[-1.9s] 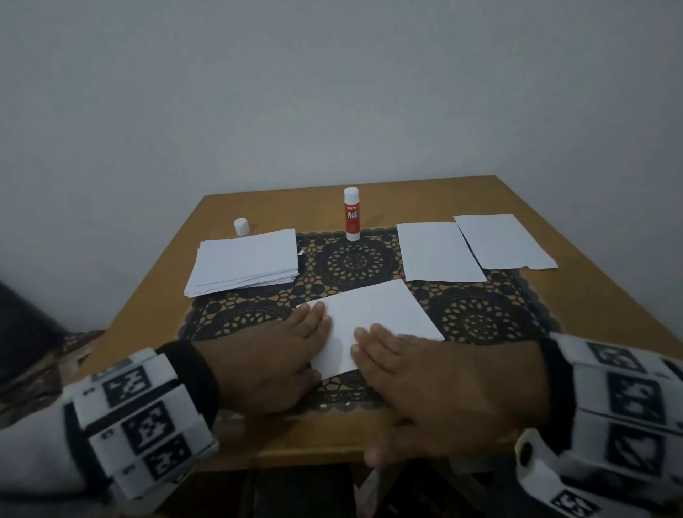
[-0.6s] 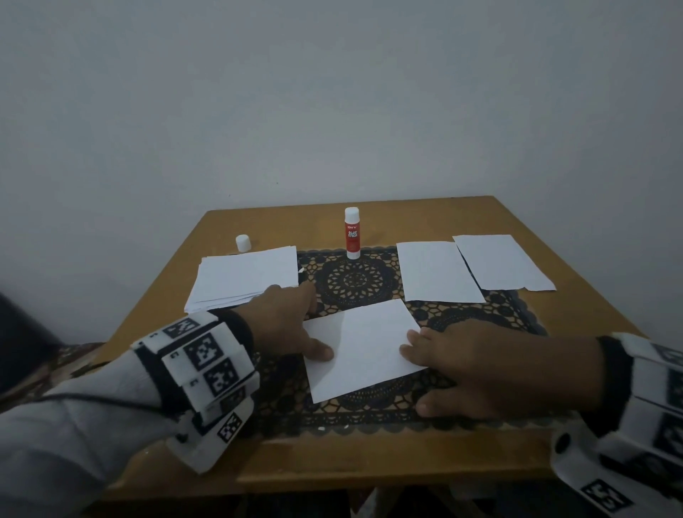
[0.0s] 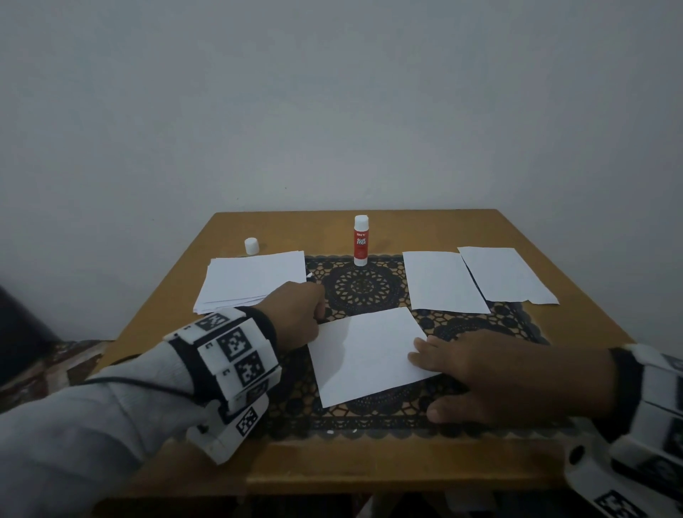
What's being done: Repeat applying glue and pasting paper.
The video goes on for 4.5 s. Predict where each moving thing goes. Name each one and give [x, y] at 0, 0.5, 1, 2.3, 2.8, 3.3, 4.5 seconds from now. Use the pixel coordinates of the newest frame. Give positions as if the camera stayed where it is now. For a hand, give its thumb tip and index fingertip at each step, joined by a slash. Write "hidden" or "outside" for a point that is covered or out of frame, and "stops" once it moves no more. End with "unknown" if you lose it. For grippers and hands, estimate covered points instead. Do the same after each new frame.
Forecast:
glued white paper sheet: [369, 355] [371, 344] [272, 264] [260, 278] hidden hidden hidden
white paper sheet: [443, 282] [443, 282] [443, 282] [443, 282] [443, 282] [453, 280] [409, 324]
left hand: [309, 317]/[323, 314] [333, 312]/[330, 314] [228, 265]/[226, 257] [242, 293]/[241, 269] [416, 299]/[424, 272] [423, 303]/[430, 274] [398, 332]/[409, 332]
right hand: [422, 406]/[396, 345] [414, 365]/[398, 312] [315, 270]/[325, 274] [351, 285]/[360, 290] [470, 267]/[471, 277] [470, 266]/[476, 271] [436, 259]/[444, 269]

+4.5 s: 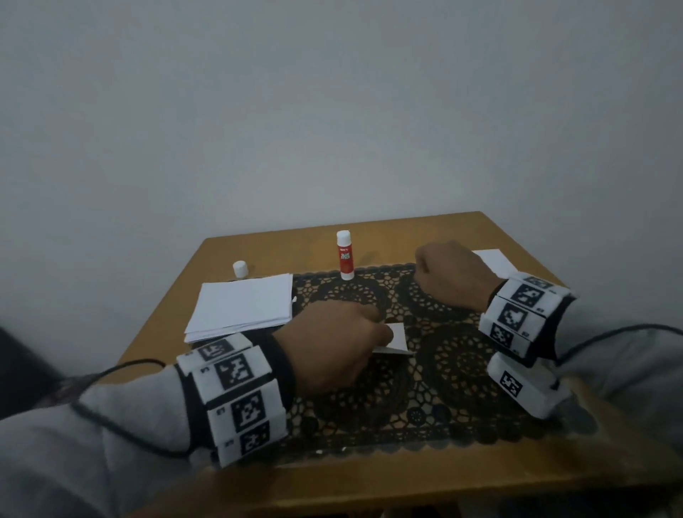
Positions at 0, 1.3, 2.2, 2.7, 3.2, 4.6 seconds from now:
red and white glue stick: [346, 255] [308, 312] [397, 297] [393, 299] [411, 335] [411, 292]
white paper sheet: [386, 337] [346, 356] [366, 358] [370, 363] [369, 362] [344, 354]
left hand: [379, 346]/[392, 344] [379, 433]/[394, 372] [365, 386]/[388, 350] [364, 385]/[388, 338] [367, 387]/[386, 342] [344, 333]/[344, 308]
right hand: [418, 267]/[427, 277] [292, 313]/[304, 307] [382, 299]/[396, 292] [380, 295]/[394, 291] [391, 340]/[407, 330] [394, 286]/[412, 285]

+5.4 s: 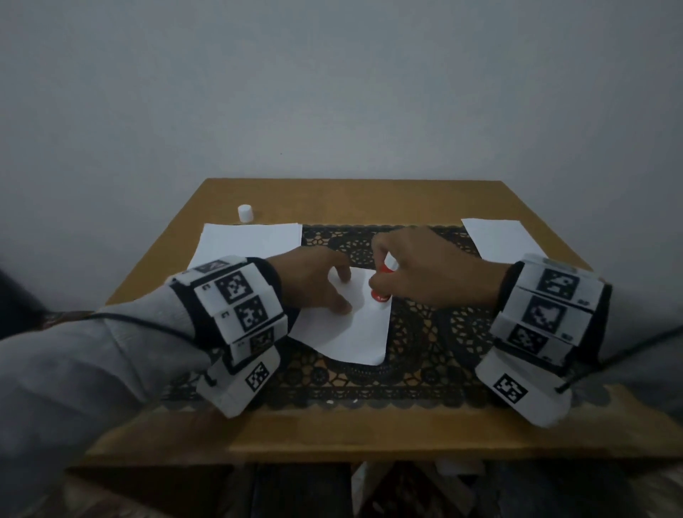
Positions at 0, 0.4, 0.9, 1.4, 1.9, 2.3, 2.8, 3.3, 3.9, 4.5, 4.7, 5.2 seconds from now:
red and white glue stick: [385, 279] [377, 322] [453, 228] [421, 250] [420, 262] [436, 287] [468, 281] [431, 187] [410, 196] stops
white paper sheet: [345, 318] [339, 304] [367, 300] [375, 302] [375, 304] [382, 298] [366, 305] [373, 306] stops
left hand: [354, 303]/[351, 277] [352, 257]/[364, 249] [324, 271]/[352, 272] [347, 304]/[353, 292] [348, 310]/[352, 290] [358, 265]/[368, 261] [352, 300]/[363, 280] [353, 300]/[369, 281] [352, 300]/[369, 276] stops
right hand: [367, 280]/[382, 274] [355, 325]/[369, 319] [435, 223]/[452, 229] [401, 247]/[417, 245] [398, 261]/[415, 257] [408, 291]/[427, 285] [464, 287]/[471, 273] [414, 193]/[421, 189] [400, 209]/[410, 193] [509, 242]/[540, 234] [514, 256]/[545, 246] [520, 247]/[533, 243]

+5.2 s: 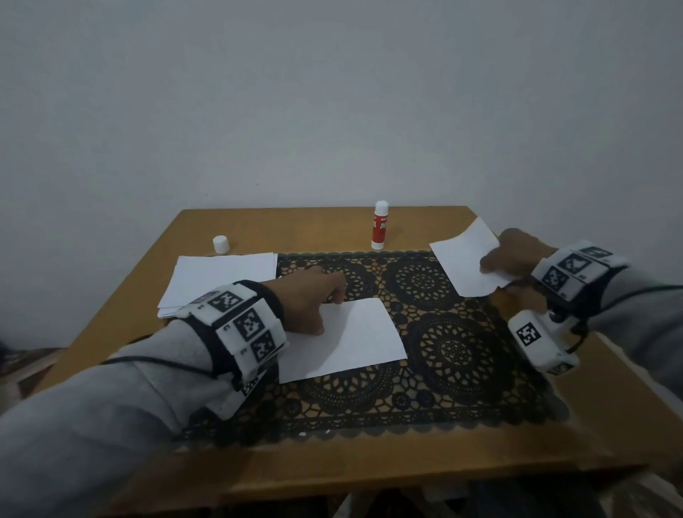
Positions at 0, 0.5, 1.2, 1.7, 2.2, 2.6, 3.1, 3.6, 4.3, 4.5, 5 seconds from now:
white paper sheet: [339, 339] [338, 357] [338, 357] [338, 357] hidden hidden hidden hidden hidden hidden hidden
white paper sheet with torn edge: [471, 260] [393, 293] [349, 321] [345, 336] [344, 342] [344, 343] [343, 342] [336, 343] [342, 343] [341, 349] [343, 344]
left hand: [324, 328]/[342, 299] [327, 263]/[327, 254] [293, 310]/[274, 329] [291, 332]/[273, 342] [291, 334]/[274, 344] [294, 334]/[276, 344] [306, 355]/[311, 312] [305, 355]/[311, 314] [306, 357]/[311, 312] [305, 360]/[302, 315] [324, 365]/[308, 308]
right hand: [483, 269]/[495, 265] [413, 276]/[405, 279] [376, 298]/[393, 308] [372, 309]/[393, 313] [372, 316]/[396, 316] [372, 320]/[398, 317] [364, 329]/[374, 308] [355, 438]/[351, 346] [333, 415]/[333, 330] [324, 355]/[333, 297] [363, 353]/[356, 292]

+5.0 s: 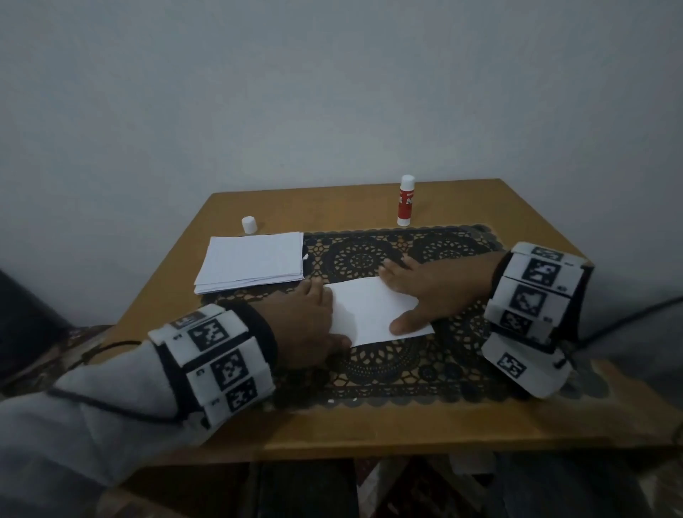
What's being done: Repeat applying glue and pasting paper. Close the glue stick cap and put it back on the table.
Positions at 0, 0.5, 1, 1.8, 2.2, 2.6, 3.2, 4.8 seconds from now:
white paper sheet with torn edge: [367, 312] [364, 313] [364, 311] [370, 312] [367, 313] [370, 311] [369, 313] [266, 260]
left hand: [350, 338]/[334, 284] [327, 336]/[315, 286] [357, 378]/[348, 314] [343, 333]/[345, 282] [343, 332]/[346, 282] [348, 333]/[349, 285] [345, 305]/[340, 282] [239, 254]/[213, 252]
right hand: [390, 328]/[381, 268] [392, 329]/[383, 269] [391, 330]/[383, 269] [390, 331]/[381, 270] [387, 314]/[380, 278] [398, 323]/[395, 288] [393, 293]/[402, 270] [305, 234]/[309, 240]

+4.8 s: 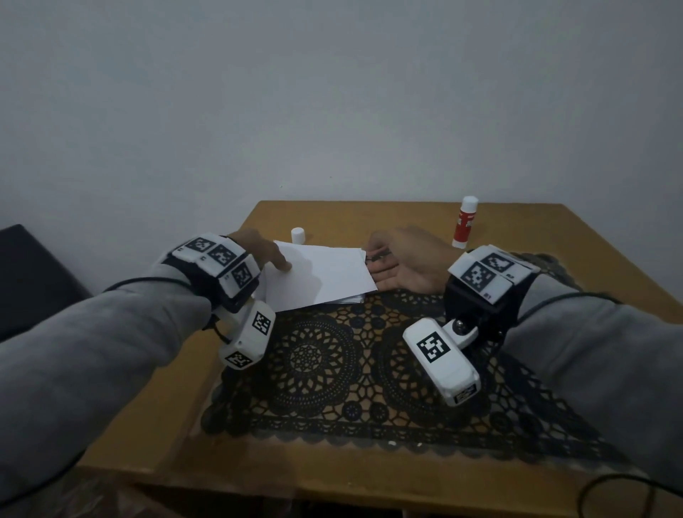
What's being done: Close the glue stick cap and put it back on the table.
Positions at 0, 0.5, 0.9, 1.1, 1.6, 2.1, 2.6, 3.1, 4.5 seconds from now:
red and white glue stick: [464, 223] [464, 223] [464, 223] [464, 223] [464, 223] [464, 223] [464, 223] [464, 223] [413, 258]
white paper sheet with torn edge: [317, 274] [318, 270] [356, 253] [377, 233] hidden hidden hidden hidden hidden
stack of white paper: [317, 288] [318, 280] [355, 260] [376, 236] [427, 283] [430, 282] [431, 298] [435, 311] [436, 325]
right hand: [363, 252]/[364, 258] [366, 253]/[365, 260] [396, 257]/[393, 257] [415, 246]/[405, 237] [470, 275]/[453, 249] [477, 281]/[458, 248] [486, 302]/[493, 315] [487, 245]/[495, 250] [425, 298]/[435, 295]

